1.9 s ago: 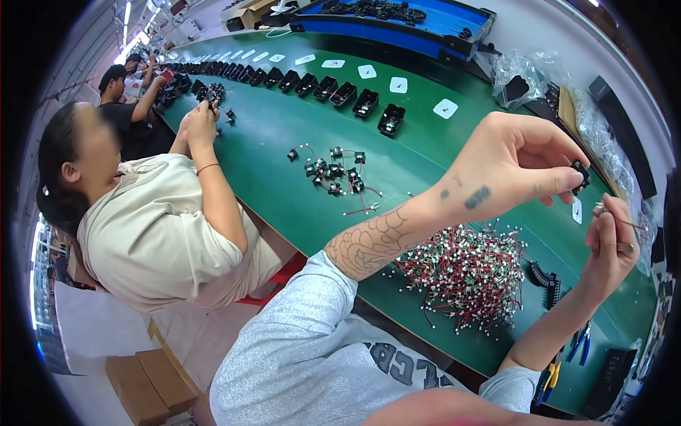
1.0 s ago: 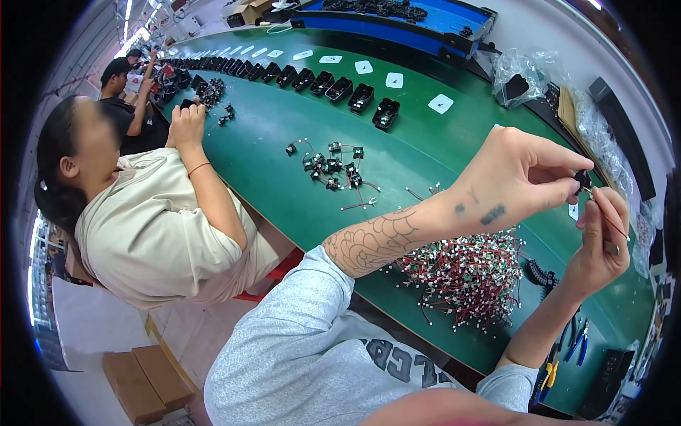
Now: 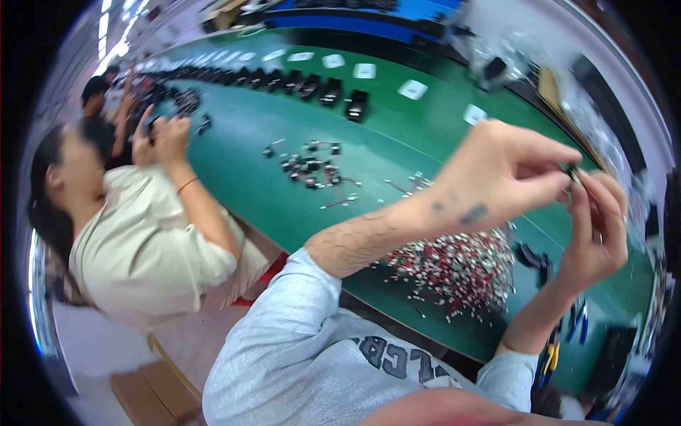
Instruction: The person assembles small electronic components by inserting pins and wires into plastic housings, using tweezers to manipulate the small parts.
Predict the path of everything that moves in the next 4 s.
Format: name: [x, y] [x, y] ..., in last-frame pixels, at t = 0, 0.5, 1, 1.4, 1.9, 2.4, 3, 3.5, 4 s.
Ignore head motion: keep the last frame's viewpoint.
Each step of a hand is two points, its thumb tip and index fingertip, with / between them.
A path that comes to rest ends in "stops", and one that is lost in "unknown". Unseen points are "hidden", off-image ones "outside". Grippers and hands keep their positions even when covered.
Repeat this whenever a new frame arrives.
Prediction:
small black plastic housing: [569, 173] [559, 170] [560, 171] [554, 170] [551, 164] [566, 190] [567, 185] [572, 189] [560, 176]
small circuit board with red wire and white plug: [591, 185] [589, 179] [595, 184] [583, 185] [570, 194] [540, 225] [547, 232] [553, 244] [549, 231]
metal tweezers: [593, 224] [591, 224] [594, 232] [578, 231] [570, 228] [612, 252] [604, 255] [605, 255] [582, 261]
left hand: [559, 195]/[577, 168] [547, 179]/[561, 147] [547, 180]/[560, 149] [543, 183]/[556, 151] [552, 188]/[556, 157] [559, 186]/[569, 166] [556, 188]/[565, 162] [559, 193]/[569, 164] [545, 190]/[559, 156]
right hand: [574, 181]/[580, 171] [560, 180]/[566, 172] [565, 181]/[573, 178] [561, 180]/[568, 175] [555, 188]/[562, 174] [648, 282]/[622, 220] [582, 251]/[591, 218] [586, 249]/[589, 219] [570, 233]/[575, 211]

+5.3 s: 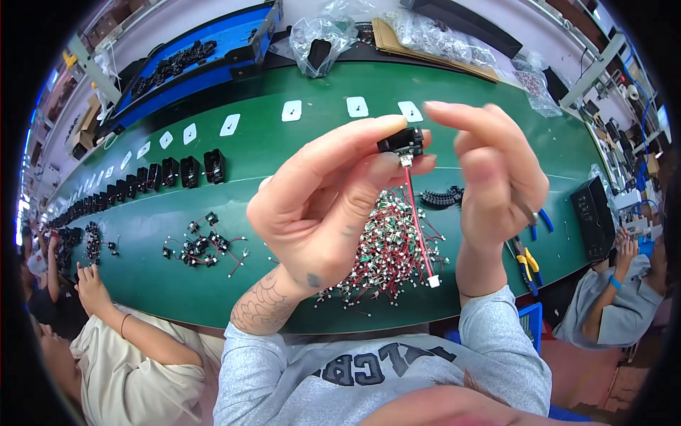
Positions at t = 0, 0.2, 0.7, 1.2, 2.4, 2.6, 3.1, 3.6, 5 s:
small black plastic housing: [402, 141] [419, 154] [415, 143] [381, 138] [360, 145] [365, 149] [361, 147] [343, 132] [380, 134]
small circuit board with red wire and white plug: [416, 218] [431, 225] [431, 205] [375, 203] hidden hidden hidden hidden [410, 200]
metal tweezers: [524, 208] [509, 191] [506, 182] [532, 174] [465, 181] [469, 177] [465, 184] [379, 134] [504, 174]
left hand: [384, 168]/[386, 115] [398, 180]/[407, 132] [397, 173]/[405, 128] [373, 142]/[394, 111] [349, 169]/[378, 120] [355, 174]/[379, 122] [355, 168]/[374, 119] [344, 156]/[356, 111] [371, 146]/[390, 96]
right hand: [475, 147]/[453, 131] [430, 166]/[429, 145] [423, 160]/[429, 149] [613, 192]/[539, 77] [409, 219]/[407, 155] [420, 219]/[416, 154] [407, 200]/[403, 157] [380, 172]/[370, 155] [430, 156]/[417, 135]

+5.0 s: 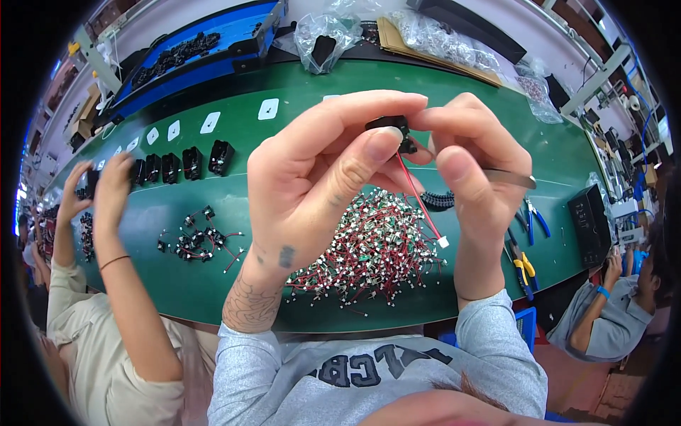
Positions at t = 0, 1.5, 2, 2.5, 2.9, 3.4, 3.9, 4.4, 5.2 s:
small black plastic housing: [392, 130] [419, 139] [175, 234] [196, 241] [179, 269] hidden hidden hidden hidden
metal tweezers: [507, 178] [506, 163] [583, 210] [584, 200] [582, 212] [362, 183] [169, 231] hidden hidden
curved stack of black plastic housings: [437, 201] [437, 201] [437, 201] [437, 201] [437, 201] [437, 201] [437, 201] [451, 196] [403, 232]
left hand: [383, 142]/[403, 93] [394, 169]/[413, 137] [177, 241]/[171, 230] [200, 252]/[194, 240] [186, 234]/[186, 224] [282, 200]/[297, 175] [311, 256]/[285, 227] [298, 263]/[291, 232] [391, 232]/[387, 202]
right hand: [439, 155]/[426, 134] [421, 151]/[430, 143] [550, 133]/[510, 117] [566, 127]/[521, 104] [574, 118]/[521, 117] [322, 212]/[316, 208] [448, 151]/[438, 124] [446, 209]/[443, 187] [401, 249]/[405, 216]

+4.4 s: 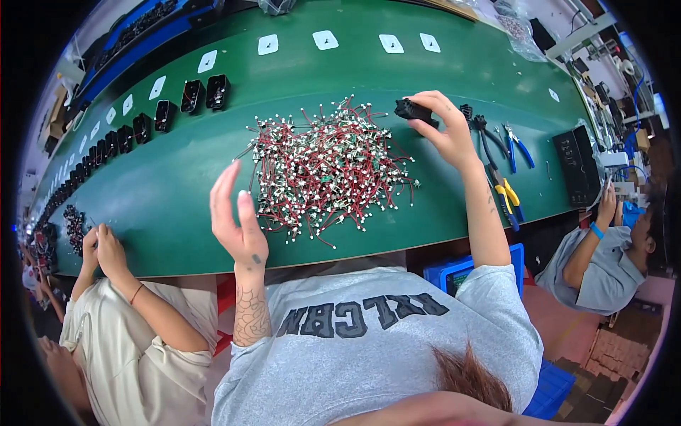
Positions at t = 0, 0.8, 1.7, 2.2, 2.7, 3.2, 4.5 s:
curved stack of black plastic housings: [415, 111] [355, 145] [420, 137] [366, 171] [313, 213] [264, 186] [239, 211]
left hand: [253, 192]/[243, 162] [343, 145]/[338, 116] [339, 165]/[354, 141] [332, 156]/[354, 135] [327, 201]/[323, 174] [247, 174]/[267, 159] [239, 200]/[242, 184]
right hand: [412, 127]/[407, 104] [361, 166]/[360, 128] [429, 112]/[427, 99] [371, 146]/[349, 118] [324, 218]/[303, 175] [275, 182]/[262, 154] [251, 123]/[244, 120]

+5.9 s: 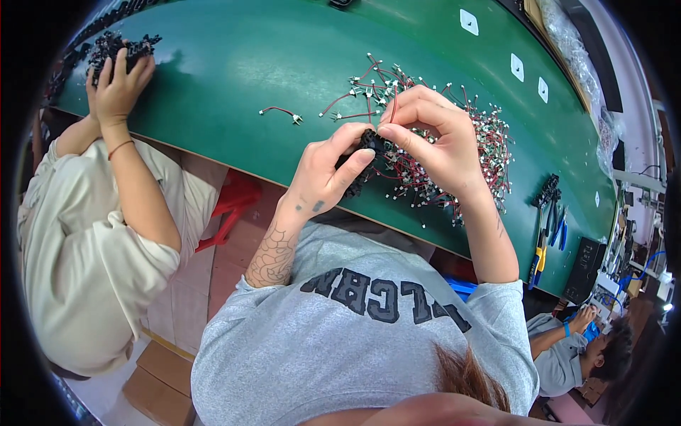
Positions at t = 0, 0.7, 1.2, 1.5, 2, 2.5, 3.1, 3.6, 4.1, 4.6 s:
curved stack of black plastic housings: [364, 162] [357, 173] [357, 168] [354, 162] [347, 166] [344, 166] [342, 162] [350, 172] stops
small circuit board with red wire and white plug: [393, 110] [381, 114] [366, 113] [367, 107] [258, 52] [271, 48] stops
small black plastic housing: [371, 141] [364, 147] [362, 139] [367, 121] [280, 59] stops
small circuit board with red wire and white plug: [281, 111] [281, 111] [281, 111] [281, 111] [281, 111] [293, 108] [360, 105] [403, 99] [387, 124] [384, 121]
small black plastic housing: hidden hidden hidden hidden [350, 144] [344, 142] [343, 137] [357, 149] [359, 149] [363, 149]
left hand: [367, 157]/[372, 133] [360, 160]/[365, 138] [360, 152]/[364, 132] [357, 147]/[363, 130] [346, 148]/[355, 130] [348, 153]/[357, 131] [345, 147]/[353, 125] [355, 162]/[363, 139] [357, 164]/[363, 139] [361, 162]/[364, 141]
right hand: [384, 132]/[390, 132] [372, 143]/[386, 145] [370, 136]/[380, 140] [373, 109]/[375, 122] [290, 41]/[295, 30] [320, 104]/[319, 100] [360, 122]/[347, 113] [386, 124]/[381, 117] [373, 142]/[369, 137] [380, 142]/[378, 138]

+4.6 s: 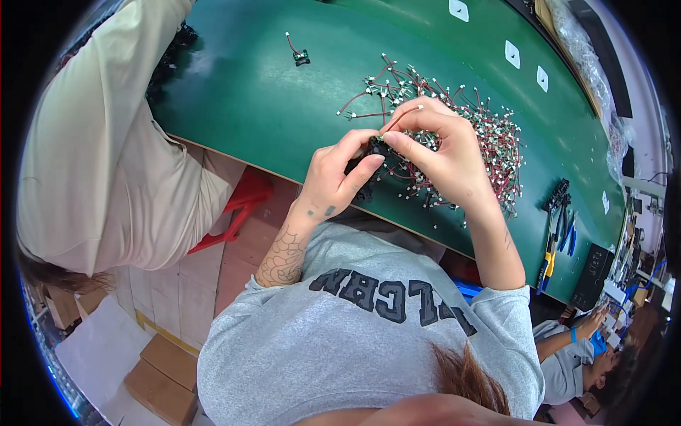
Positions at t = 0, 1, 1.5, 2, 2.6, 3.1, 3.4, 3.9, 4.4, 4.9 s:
small circuit board with red wire and white plug: [399, 118] [405, 119] [406, 128] [409, 127] [398, 123] [244, 77] stops
small black plastic housing: [378, 146] [381, 147] [382, 154] [383, 152] [382, 153] [258, 79] stops
small circuit board with red wire and white plug: hidden hidden hidden hidden hidden hidden [364, 73] [383, 143] stops
right hand: [395, 139]/[393, 136] [399, 141]/[397, 139] [401, 148]/[399, 146] [400, 148]/[399, 145] [394, 142]/[392, 143] [343, 69]/[343, 65] [375, 77]/[372, 67] [392, 148]/[382, 139] [397, 151]/[393, 145] [398, 150]/[401, 145]

